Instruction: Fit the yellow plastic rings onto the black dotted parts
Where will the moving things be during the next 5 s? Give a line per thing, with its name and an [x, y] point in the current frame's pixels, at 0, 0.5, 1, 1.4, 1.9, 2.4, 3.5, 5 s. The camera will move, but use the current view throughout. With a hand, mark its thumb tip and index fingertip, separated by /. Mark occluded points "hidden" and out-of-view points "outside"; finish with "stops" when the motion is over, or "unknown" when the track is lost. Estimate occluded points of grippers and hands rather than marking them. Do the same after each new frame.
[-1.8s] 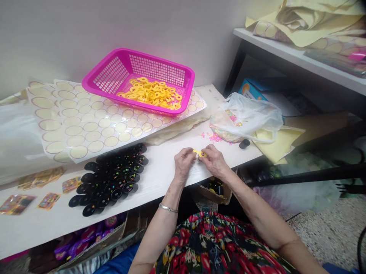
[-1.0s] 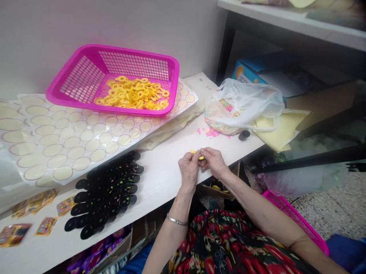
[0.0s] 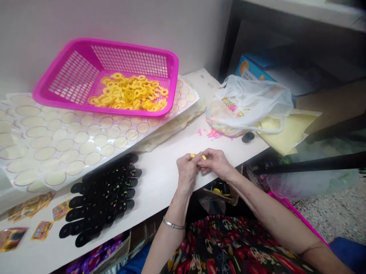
yellow plastic ring: [202, 157] [202, 157] [206, 176] [216, 196] [222, 205] [224, 204] [229, 208] hidden
black dotted part: [199, 166] [198, 166] [209, 181] hidden hidden hidden hidden hidden
left hand: [202, 153]/[201, 158] [199, 159]/[202, 160] [216, 185]/[209, 173] [223, 209]/[222, 195] [229, 217]/[229, 211] [232, 217]/[229, 206] [236, 218]/[234, 205] [120, 225]/[99, 230]
right hand: [197, 162]/[201, 158] [200, 160]/[202, 159] [212, 163]/[208, 173] [216, 198]/[205, 190] [226, 188]/[209, 195] [229, 217]/[211, 199] [235, 225]/[218, 204] [220, 205]/[214, 195]

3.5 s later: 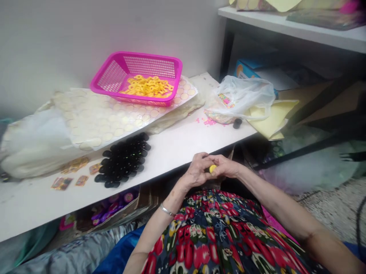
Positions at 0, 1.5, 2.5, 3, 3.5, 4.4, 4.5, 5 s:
black round part: hidden hidden hidden [158, 150] [168, 134] stops
black dotted part: hidden hidden hidden [168, 151] [176, 135] [195, 137] stops
left hand: [218, 177]/[218, 170] [133, 176]/[119, 178] [143, 166]/[135, 165] [170, 151]/[165, 148] [177, 137]/[174, 133] [194, 141]/[193, 135] [194, 141]/[192, 135] [195, 140]/[195, 136]
right hand: [214, 177]/[204, 166] [209, 174]/[206, 169] [200, 164]/[198, 163] [199, 122]/[199, 122] [203, 130]/[200, 131] [207, 131]/[204, 131] [208, 131]/[205, 131] [206, 131]/[204, 135]

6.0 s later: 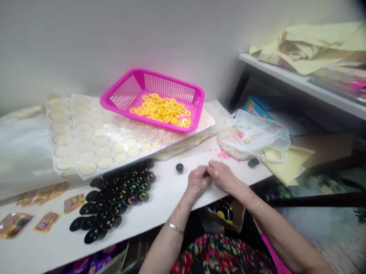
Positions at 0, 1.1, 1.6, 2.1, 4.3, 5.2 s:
pink plastic basket: [154, 100] [168, 91] [189, 82] [224, 75] [134, 96] [128, 99]
pile of yellow plastic rings: [162, 110] [168, 104] [203, 110] [226, 114] [224, 137] [224, 137]
black round part: [180, 167] [180, 167] [180, 167] [180, 167] [180, 167] [188, 173]
left hand: [210, 177]/[212, 174] [168, 121]/[168, 125] [188, 115]/[187, 113] [210, 114]/[206, 105] [137, 116]/[134, 123] [190, 177]/[189, 172]
right hand: [212, 172]/[209, 175] [200, 129]/[201, 123] [228, 117]/[240, 113] [242, 118]/[245, 114] [228, 176]/[226, 180] [227, 174]/[227, 177]

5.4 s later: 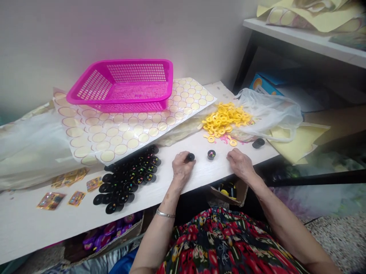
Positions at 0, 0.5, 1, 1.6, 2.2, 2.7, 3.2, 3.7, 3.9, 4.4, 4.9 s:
black round part: [190, 157] [191, 156] [188, 151] [183, 139] stops
yellow plastic ring: [233, 142] [233, 142] [233, 142] [233, 142] [232, 136] [222, 176] [215, 156] stops
left hand: [194, 161]/[193, 156] [196, 159]/[192, 155] [194, 153]/[190, 151] [183, 161]/[183, 158] [209, 160]/[206, 151] [225, 171]/[223, 172] [215, 153]/[213, 155] [210, 147]/[210, 153] [214, 148]/[213, 152] [216, 148]/[214, 151] [216, 151]/[215, 152]
right hand: [230, 157]/[229, 159] [231, 155]/[229, 158] [232, 158]/[230, 161] [232, 155]/[230, 156] [233, 141]/[233, 139] [226, 172]/[222, 175] [216, 161]/[213, 156] [214, 155]/[214, 156] [213, 156]/[211, 153] [215, 145]/[214, 151] [214, 145]/[215, 152]

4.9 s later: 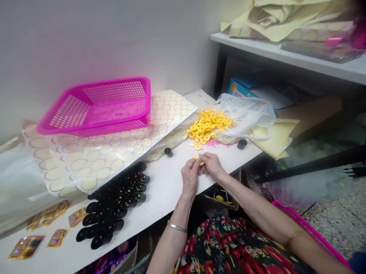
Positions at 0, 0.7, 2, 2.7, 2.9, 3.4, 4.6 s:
yellow plastic ring: [201, 162] [226, 193] hidden hidden hidden hidden hidden
left hand: [201, 160]/[201, 161] [230, 201]/[228, 186] [152, 185]/[146, 179] [150, 186]/[153, 179] [149, 185]/[153, 180] [191, 179]/[190, 166] [204, 176]/[196, 161]
right hand: [199, 155]/[201, 161] [226, 188]/[216, 187] [227, 195]/[225, 194] [217, 162]/[216, 163] [217, 163]/[216, 163] [210, 167]/[211, 169] [199, 174]/[197, 176]

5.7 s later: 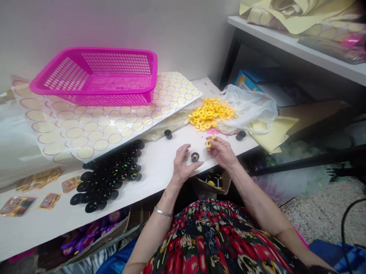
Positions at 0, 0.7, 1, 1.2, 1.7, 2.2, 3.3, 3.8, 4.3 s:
yellow plastic ring: [209, 143] [203, 169] [200, 158] [196, 155] [196, 154] [197, 156] [224, 181] [226, 180] [227, 179]
left hand: [201, 163]/[192, 147] [201, 165]/[198, 164] [193, 159]/[191, 158] [187, 154]/[187, 155] [195, 152]/[195, 155] [197, 151]/[195, 157] [229, 189]/[229, 178] [232, 190]/[232, 182] [231, 187]/[231, 180]
right hand: [209, 142]/[206, 140] [200, 175]/[198, 168] [198, 164]/[197, 159] [194, 160]/[195, 157] [193, 157]/[193, 156] [196, 150]/[196, 155] [228, 178]/[219, 174] [225, 185]/[217, 173] [227, 188]/[217, 173]

